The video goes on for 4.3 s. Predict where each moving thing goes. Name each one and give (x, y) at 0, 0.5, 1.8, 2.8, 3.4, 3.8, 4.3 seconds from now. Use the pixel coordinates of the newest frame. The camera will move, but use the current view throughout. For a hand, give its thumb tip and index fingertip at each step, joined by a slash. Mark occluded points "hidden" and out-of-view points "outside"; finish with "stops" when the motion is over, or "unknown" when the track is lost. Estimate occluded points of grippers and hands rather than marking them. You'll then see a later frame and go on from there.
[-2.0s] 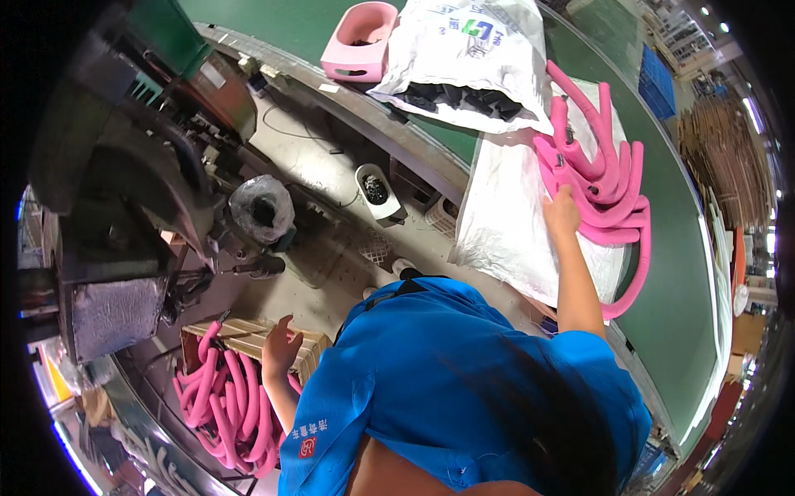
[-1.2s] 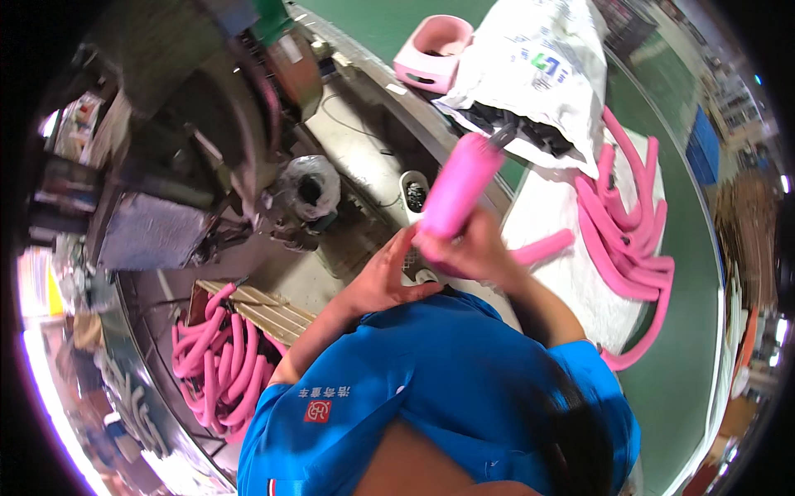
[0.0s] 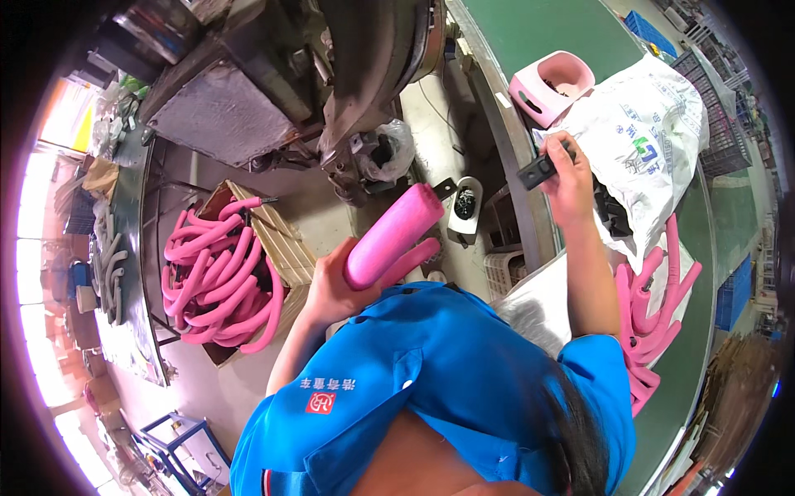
pink foam-covered curved bar: (385, 242) (357, 254) (307, 213) (311, 211) (301, 267) (304, 278) (328, 282)
black plastic end piece: (542, 169) (433, 181) (359, 158) (359, 162) (381, 234) (371, 235) (406, 266)
left hand: (377, 284)/(365, 260) (360, 295)/(347, 270) (311, 247)/(307, 234) (308, 243)/(303, 233) (296, 290)/(295, 272) (305, 303)/(298, 289) (319, 295)/(313, 275)
right hand: (550, 141)/(546, 150) (465, 152)/(457, 163) (367, 139)/(370, 140) (438, 174)/(415, 173) (373, 155)/(370, 144) (341, 162)/(331, 153) (380, 225)/(365, 247)

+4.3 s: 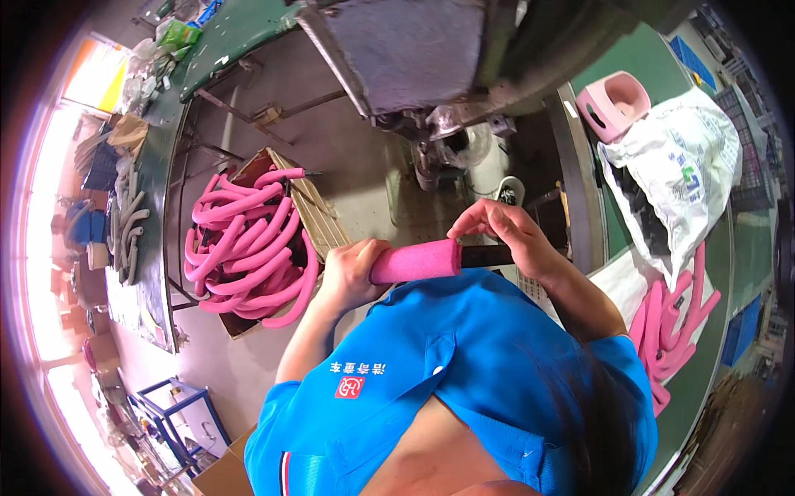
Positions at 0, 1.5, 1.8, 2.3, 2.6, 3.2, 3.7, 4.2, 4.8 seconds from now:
pink foam-covered curved bar: (407, 263) (570, 228) (604, 230) (550, 251) (517, 270) (538, 263) (530, 253) (481, 265) (476, 277)
left hand: (389, 276)/(388, 254) (482, 232)/(477, 184) (554, 184)/(545, 127) (614, 228)/(605, 172) (572, 264)/(571, 221) (545, 278)/(551, 207) (534, 283)/(537, 250) (489, 288)/(498, 249) (481, 301)/(491, 266)
right hand: (494, 211)/(464, 230) (519, 302)/(510, 280) (580, 286)/(556, 267) (491, 301)/(501, 273) (487, 304)/(492, 282) (539, 263)/(562, 219) (556, 214)/(553, 218) (635, 205)/(639, 206) (583, 236)/(564, 237)

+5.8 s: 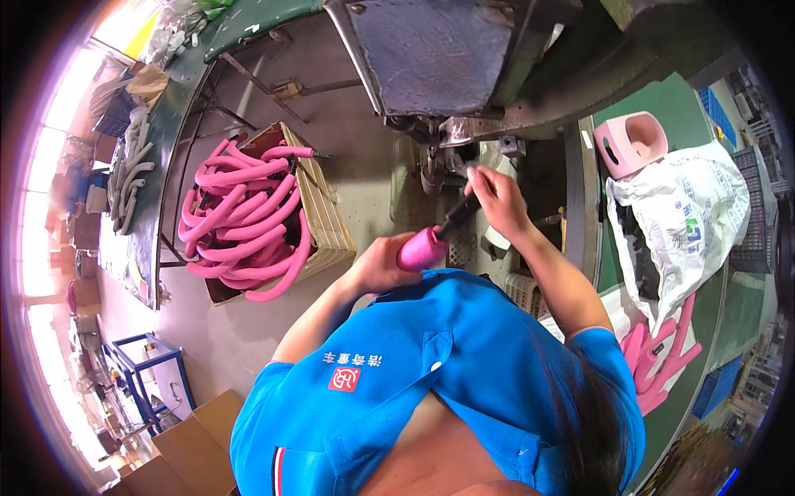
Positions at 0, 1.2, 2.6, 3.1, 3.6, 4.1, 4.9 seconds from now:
pink foam-covered curved bar: (419, 252) (406, 197) (262, 221) (218, 183) hidden hidden hidden
pink foam-covered curved bar: hidden hidden hidden (625, 368) (625, 368) (608, 362) (493, 284)
black plastic end piece: (463, 211) (444, 154) (306, 170) hidden hidden hidden hidden
left hand: (418, 277)/(425, 245) (416, 207)/(415, 198) (264, 236)/(253, 217) (301, 230)/(299, 203) (352, 233)/(355, 211) (399, 235)/(408, 216) (428, 302)/(467, 274)
right hand: (470, 174)/(473, 190) (453, 120)/(453, 127) (424, 194)/(431, 212) (466, 235)/(470, 249) (577, 291)/(589, 294) (577, 375)/(590, 372) (604, 272)/(611, 268)

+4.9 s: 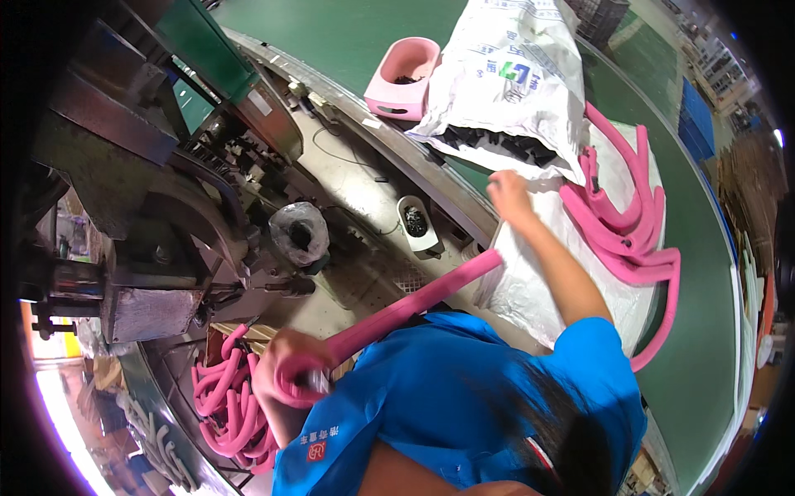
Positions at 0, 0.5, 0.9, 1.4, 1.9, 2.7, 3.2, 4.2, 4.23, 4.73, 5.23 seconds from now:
pink foam-covered curved bar: (335, 350) (303, 355) (281, 351) (277, 358) (282, 369) (237, 349) (239, 376) (263, 389) (263, 390) (269, 395) (267, 398)
black plastic end piece: hidden (517, 168) (382, 220) (355, 263) (342, 291) (280, 276) (290, 288) (297, 303) stops
left hand: (331, 389)/(332, 351) (337, 371)/(316, 349) (345, 343)/(331, 324) (344, 350)/(329, 327) (342, 361)/(327, 343) (289, 335)/(276, 323) (308, 355)/(293, 345) (318, 367)/(303, 357) (319, 367)/(304, 357) (323, 370)/(307, 362) (321, 372)/(306, 366)
right hand: (487, 192)/(488, 182) (508, 164)/(515, 159) (373, 214)/(375, 229) (352, 249)/(354, 262) (335, 255)/(341, 270) (275, 247)/(285, 256) (294, 255)/(300, 255) (307, 219)/(300, 216) (306, 219)/(300, 216) (273, 254)/(270, 257) (272, 256)/(274, 261)

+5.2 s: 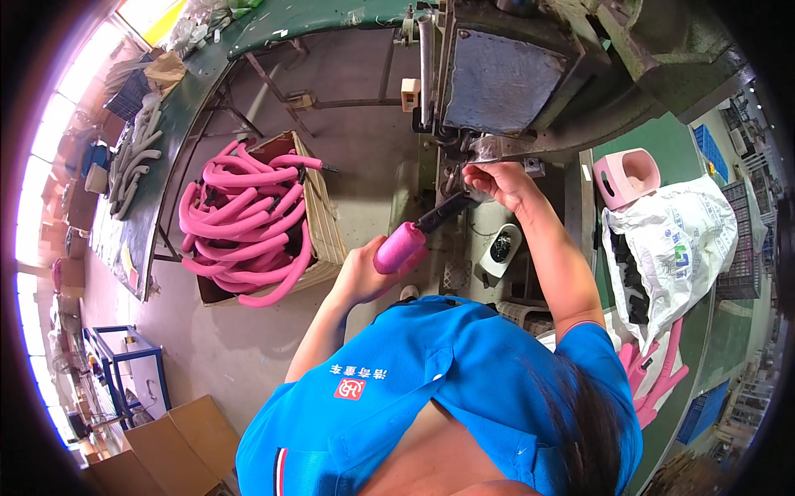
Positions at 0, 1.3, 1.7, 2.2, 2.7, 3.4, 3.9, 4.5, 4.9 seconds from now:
pink foam-covered curved bar: (397, 249) (390, 247) (393, 244) (398, 239) (429, 199) (429, 198) (415, 202) (400, 223) (373, 252)
black plastic end piece: (446, 211) (435, 207) (439, 204) (441, 200) (456, 171) (465, 173) (466, 174) (465, 200) (428, 222)
left hand: (398, 271)/(389, 253) (395, 269)/(385, 248) (395, 267)/(386, 244) (401, 260)/(393, 241) (425, 218)/(418, 202) (428, 210)/(425, 189) (400, 234)/(400, 205) (386, 250)/(385, 227) (359, 277)/(358, 260)
right hand: (473, 160)/(465, 164) (468, 160)/(465, 164) (456, 163)/(455, 169) (487, 154)/(488, 179) (462, 143)/(464, 137) (474, 155)/(471, 160) (480, 153)/(476, 159) (522, 174)/(516, 184) (506, 213)/(494, 206)

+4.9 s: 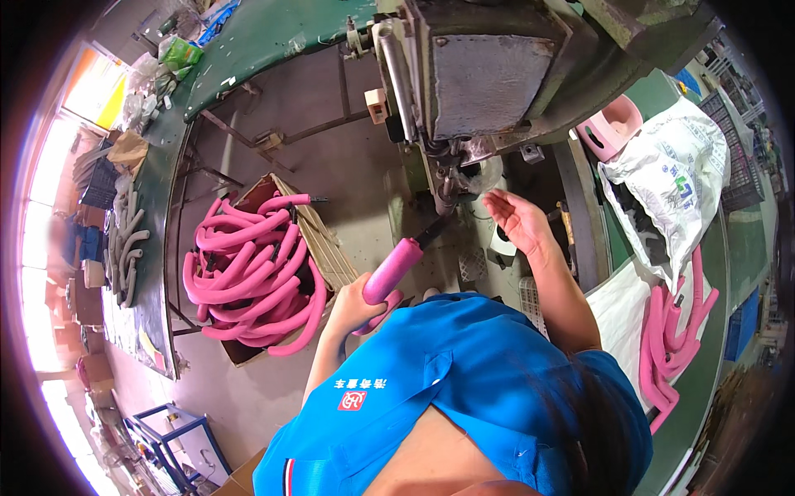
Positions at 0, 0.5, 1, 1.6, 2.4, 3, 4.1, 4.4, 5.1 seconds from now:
pink foam-covered curved bar: (389, 273) (398, 272) (400, 284) (401, 294) (440, 313) (467, 306) (574, 245) (553, 271) (577, 282)
black plastic end piece: (435, 228) (439, 222) (434, 229) (434, 236) (502, 294) hidden hidden hidden hidden
left hand: (383, 302)/(377, 284) (397, 305)/(388, 285) (401, 319)/(389, 300) (405, 327)/(391, 307) (431, 319)/(424, 306) (456, 313)/(456, 288) (650, 229)/(653, 172) (584, 310)/(599, 247) (569, 322)/(578, 242)
right hand: (507, 196)/(493, 193) (478, 155)/(490, 171) (470, 161)/(476, 164) (444, 162)/(450, 171) (516, 240)/(479, 282) (533, 245)/(508, 264) (494, 319)/(499, 298) (498, 321)/(501, 297) (568, 298)/(608, 256)

